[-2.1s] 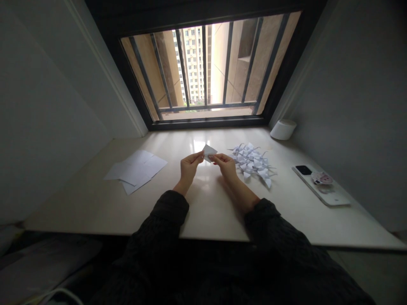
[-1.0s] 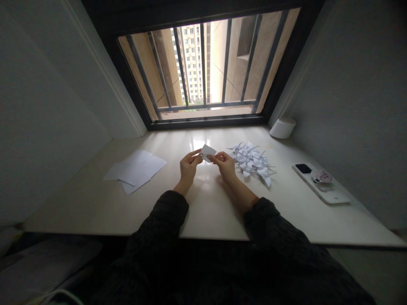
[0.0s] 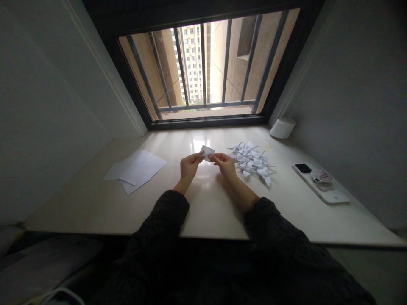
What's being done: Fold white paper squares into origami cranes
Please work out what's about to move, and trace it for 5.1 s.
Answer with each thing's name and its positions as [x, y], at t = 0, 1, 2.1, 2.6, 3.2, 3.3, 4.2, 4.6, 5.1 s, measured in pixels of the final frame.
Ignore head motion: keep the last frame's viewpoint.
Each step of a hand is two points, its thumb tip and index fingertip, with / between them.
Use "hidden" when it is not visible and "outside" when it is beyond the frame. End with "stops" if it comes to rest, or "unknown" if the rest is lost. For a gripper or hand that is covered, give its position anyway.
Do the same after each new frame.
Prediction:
left hand: [204, 158]/[203, 151] [206, 159]/[204, 152] [203, 155]/[197, 147] [205, 157]/[205, 158] [207, 159]/[207, 161] [208, 159]/[208, 161] [204, 158]/[202, 152] [208, 160]/[201, 146] [204, 158]/[205, 154]

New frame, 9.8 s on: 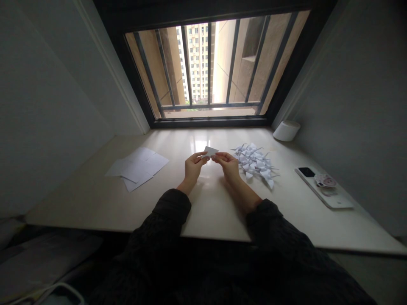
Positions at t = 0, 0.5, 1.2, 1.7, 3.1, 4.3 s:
small folded white origami paper: [211, 152] [210, 152] [212, 153] [210, 153] [210, 162] [209, 154]

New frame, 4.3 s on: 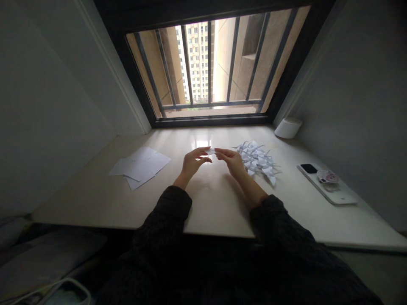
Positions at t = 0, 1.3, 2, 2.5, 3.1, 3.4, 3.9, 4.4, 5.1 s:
left hand: [212, 160]/[210, 149] [208, 152]/[205, 151] [207, 152]/[204, 153] [207, 152]/[203, 153] [209, 153]/[200, 150] [208, 152]/[202, 148] [209, 153]/[209, 154] [209, 152]/[209, 155] [206, 150]/[207, 153]
right hand: [216, 154]/[216, 149] [214, 154]/[215, 151] [214, 155]/[214, 151] [213, 156]/[214, 151] [214, 156]/[214, 151] [214, 155]/[214, 151] [211, 157]/[212, 151] [213, 155]/[211, 158] [213, 155]/[210, 156]

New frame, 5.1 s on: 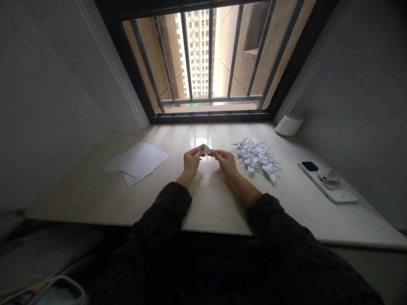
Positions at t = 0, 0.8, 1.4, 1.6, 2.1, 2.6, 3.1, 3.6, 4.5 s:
left hand: [204, 146]/[206, 149] [205, 146]/[208, 148] [207, 147]/[210, 149] [205, 145]/[208, 147] [203, 145]/[207, 146] [216, 157]/[212, 137] [215, 158]/[212, 142] [214, 157]/[212, 142] [213, 157]/[215, 148]
right hand: [212, 151]/[209, 153] [213, 150]/[212, 148] [217, 147]/[215, 147] [213, 149]/[213, 146] [211, 151]/[213, 151] [215, 150]/[215, 152] [214, 150]/[214, 152] [215, 150]/[215, 152] [214, 153]/[213, 150]

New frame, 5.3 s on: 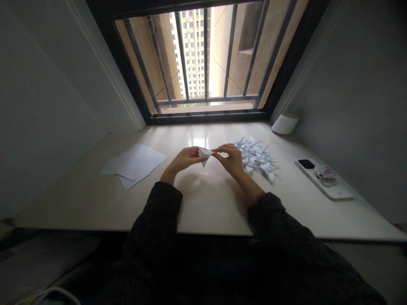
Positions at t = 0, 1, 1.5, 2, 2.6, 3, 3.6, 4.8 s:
left hand: [206, 160]/[209, 153] [208, 157]/[207, 148] [204, 153]/[203, 145] [205, 153]/[205, 146] [206, 154]/[206, 148] [205, 154]/[204, 143] stops
right hand: [212, 153]/[212, 152] [213, 151]/[216, 151] [208, 156]/[208, 149] [210, 154]/[207, 152] [211, 153]/[208, 148] [208, 153]/[207, 144] [210, 152]/[208, 148] [211, 150]/[211, 145]

